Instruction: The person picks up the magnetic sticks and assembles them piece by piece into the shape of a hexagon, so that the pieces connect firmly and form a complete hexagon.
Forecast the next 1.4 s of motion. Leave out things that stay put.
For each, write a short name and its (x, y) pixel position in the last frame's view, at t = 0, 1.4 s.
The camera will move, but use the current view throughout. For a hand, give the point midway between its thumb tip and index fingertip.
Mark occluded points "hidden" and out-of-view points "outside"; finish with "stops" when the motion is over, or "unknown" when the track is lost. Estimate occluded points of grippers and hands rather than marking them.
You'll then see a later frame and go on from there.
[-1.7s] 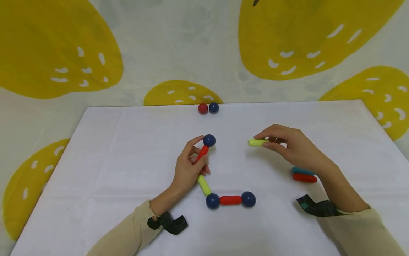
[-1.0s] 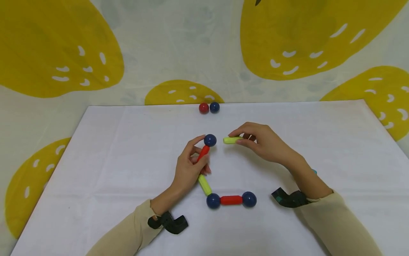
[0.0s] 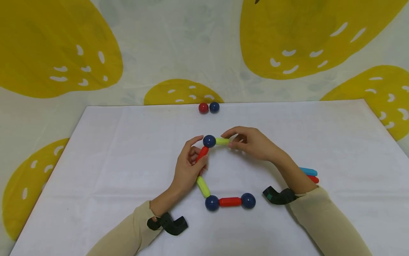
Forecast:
magnetic stick and ball assembly: (203, 187) (208, 203)
lime green magnetic stick: (224, 142) (210, 147)
right hand: (231, 142) (219, 143)

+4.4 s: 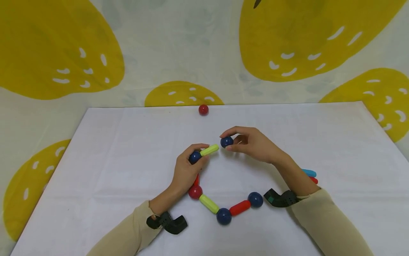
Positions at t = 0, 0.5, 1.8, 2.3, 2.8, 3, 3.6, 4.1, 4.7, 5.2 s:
light blue magnetic stick: (309, 173) (309, 173) (309, 173) (309, 173) (306, 172) (306, 169) (306, 164) (304, 156) (269, 149) (250, 147)
right hand: (229, 144) (227, 146) (240, 144) (300, 158) (314, 171) (314, 169) (311, 165) (308, 158) (271, 149) (253, 149)

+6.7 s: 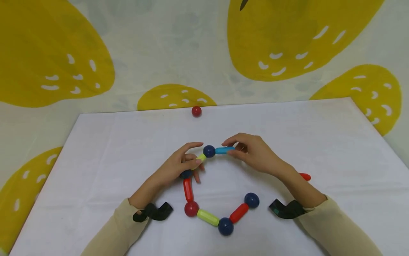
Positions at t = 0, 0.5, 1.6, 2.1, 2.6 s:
lime green magnetic stick: (198, 161) (186, 166) (184, 170) stops
dark blue magnetic ball: (209, 151) (194, 151) (191, 154) stops
light blue magnetic stick: (225, 150) (210, 145) (204, 148) stops
right hand: (230, 151) (215, 144) (210, 145) (202, 125) (202, 116)

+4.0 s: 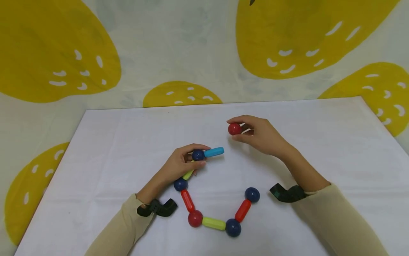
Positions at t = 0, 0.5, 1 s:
red magnetic ball: (235, 129) (243, 150) (240, 158)
right hand: (235, 131) (244, 152) (241, 160)

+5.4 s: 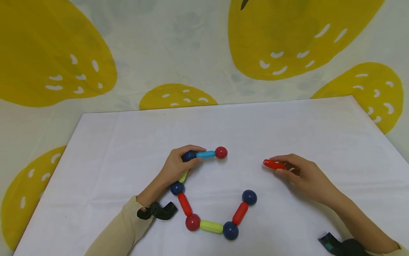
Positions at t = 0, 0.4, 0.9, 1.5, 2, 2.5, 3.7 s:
magnetic stick and ball assembly: (212, 227) (211, 227) (211, 227) (211, 227) (211, 229) (211, 230) (220, 199)
lime green magnetic stick: (184, 174) (184, 174) (184, 174) (184, 175) (184, 177) (185, 179) (187, 160)
dark blue magnetic ball: (190, 156) (190, 155) (190, 156) (189, 157) (192, 159) (194, 162) (192, 145)
light blue magnetic stick: (206, 154) (206, 154) (206, 155) (206, 156) (207, 160) (211, 164) (207, 146)
red magnetic ball: (221, 152) (221, 152) (221, 153) (222, 155) (224, 161) (226, 168) (221, 145)
red magnetic stick: (275, 165) (250, 167) (238, 164) (234, 166) (236, 173) (237, 181) (233, 155)
left hand: (207, 156) (207, 156) (207, 156) (207, 157) (208, 160) (211, 164) (200, 145)
right hand: (279, 167) (255, 167) (243, 164) (240, 166) (240, 168) (240, 175) (238, 153)

